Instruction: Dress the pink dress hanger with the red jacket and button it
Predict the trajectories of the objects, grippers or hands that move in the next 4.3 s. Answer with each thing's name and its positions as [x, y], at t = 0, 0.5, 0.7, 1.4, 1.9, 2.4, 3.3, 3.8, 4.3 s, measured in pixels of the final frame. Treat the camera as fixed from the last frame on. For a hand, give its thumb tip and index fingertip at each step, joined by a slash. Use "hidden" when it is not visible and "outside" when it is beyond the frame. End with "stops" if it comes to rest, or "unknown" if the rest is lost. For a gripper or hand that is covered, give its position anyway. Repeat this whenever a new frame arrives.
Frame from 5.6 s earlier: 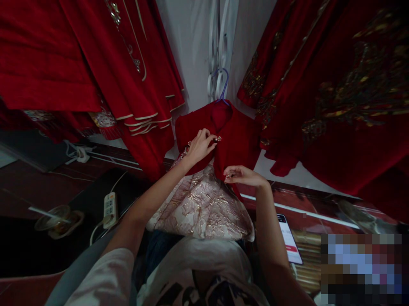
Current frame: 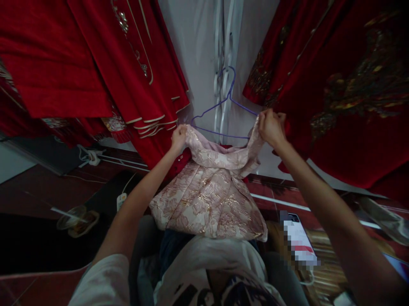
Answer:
red jacket with flower buttons: [180, 162] [180, 162] [180, 162] [180, 162] [180, 162] [184, 156] [212, 126] [209, 125] [208, 127]
left hand: [186, 125]/[189, 129] [179, 129]/[181, 132] [180, 126]/[182, 128] [193, 120]/[192, 122] [185, 130]/[188, 133] [185, 161]/[184, 152] [212, 106]/[208, 108] [200, 107]/[198, 110] [202, 109]/[199, 112]
right hand: [261, 114]/[259, 115] [264, 112]/[261, 113] [265, 111]/[261, 112] [264, 112]/[260, 112] [257, 110]/[254, 112] [256, 111]/[252, 113] [252, 111]/[254, 121] [229, 140]/[228, 144] [226, 138]/[229, 141]

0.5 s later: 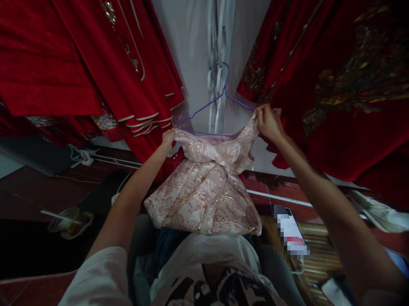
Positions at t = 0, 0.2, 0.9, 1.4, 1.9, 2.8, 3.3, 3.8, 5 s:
red jacket with flower buttons: [176, 159] [176, 159] [176, 159] [176, 159] [180, 155] [206, 124] [203, 124] [203, 126] [222, 127]
pink brocade dress: [207, 187] [208, 188] [209, 187] [210, 187] [211, 188] [209, 191] [207, 189] [208, 190] [208, 200]
left hand: [174, 128]/[176, 130] [175, 124]/[177, 126] [188, 119]/[187, 120] [180, 129]/[184, 132] [181, 160]/[180, 151] [206, 104]/[202, 106] [195, 105]/[193, 108] [196, 107]/[194, 110] [206, 127]/[203, 127]
right hand: [258, 110]/[255, 110] [259, 109]/[255, 110] [259, 110]/[254, 110] [251, 108]/[248, 110] [250, 109]/[246, 111] [246, 109]/[248, 119] [224, 139]/[223, 143] [221, 137]/[224, 139] [240, 119]/[245, 122]

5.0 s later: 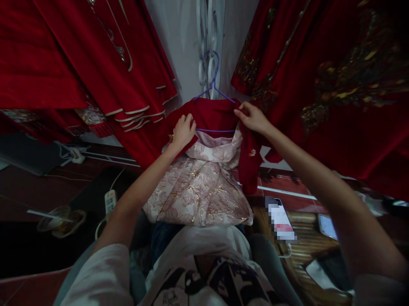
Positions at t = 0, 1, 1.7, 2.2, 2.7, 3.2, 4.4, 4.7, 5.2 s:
red jacket with flower buttons: [212, 119] [210, 131] stops
left hand: [198, 120]/[196, 120] [207, 136]/[203, 133] [204, 135]/[203, 131] [208, 134]/[206, 131] [209, 134]/[208, 132] [208, 132]/[208, 129] [211, 130]/[210, 126] stops
right hand: [232, 111]/[237, 114] [208, 134]/[209, 126] [206, 132]/[207, 128] [208, 131]/[207, 126] [208, 133]/[207, 126] [208, 130]/[211, 122] [212, 129]/[217, 120] stops

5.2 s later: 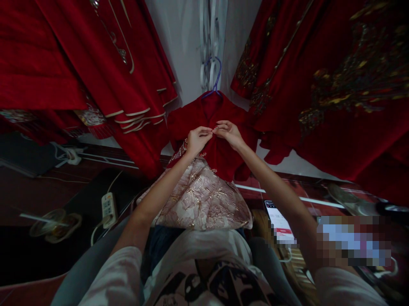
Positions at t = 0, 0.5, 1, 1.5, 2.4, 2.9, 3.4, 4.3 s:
left hand: [213, 134]/[212, 131] [213, 135]/[210, 132] [211, 134]/[211, 130] [210, 133]/[212, 132] [202, 151]/[201, 153] [185, 148]/[188, 149] [190, 149]/[184, 144] [189, 145]/[185, 139]
right hand: [213, 132]/[217, 124] [213, 133]/[214, 125] [212, 133]/[214, 125] [211, 133]/[215, 124] [211, 155]/[216, 149] [192, 150]/[193, 146] [192, 146]/[197, 141] [193, 150]/[194, 145]

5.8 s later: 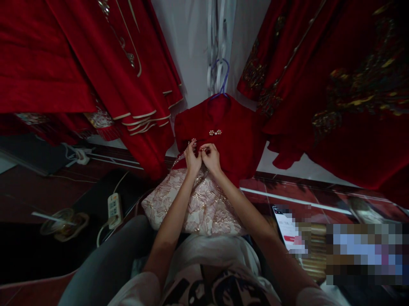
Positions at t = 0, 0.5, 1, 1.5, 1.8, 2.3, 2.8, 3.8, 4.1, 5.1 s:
left hand: [199, 152]/[196, 141] [197, 147]/[197, 141] [198, 146]/[198, 142] [198, 144]/[197, 141] [197, 146]/[197, 144] [193, 160]/[194, 153] [191, 160]/[189, 156] [187, 161]/[188, 159] [188, 163]/[183, 157] [193, 164]/[192, 161]
right hand: [205, 151]/[202, 148] [200, 145]/[199, 143] [204, 144]/[203, 141] [200, 143]/[201, 141] [200, 143]/[201, 142] [209, 166]/[209, 159] [214, 166]/[211, 165] [199, 167]/[200, 166] [200, 166]/[200, 165] [200, 163]/[198, 160]

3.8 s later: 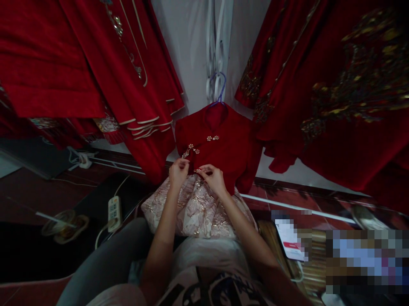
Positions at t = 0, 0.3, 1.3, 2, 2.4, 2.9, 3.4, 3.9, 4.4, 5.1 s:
left hand: [187, 164]/[188, 162] [188, 167]/[183, 161] [193, 167]/[192, 164] [193, 165]/[192, 163] [195, 166]/[193, 162] [194, 164]/[193, 163] [194, 166]/[193, 163] [195, 167]/[195, 165] [190, 168]/[190, 164] [195, 168]/[194, 167]

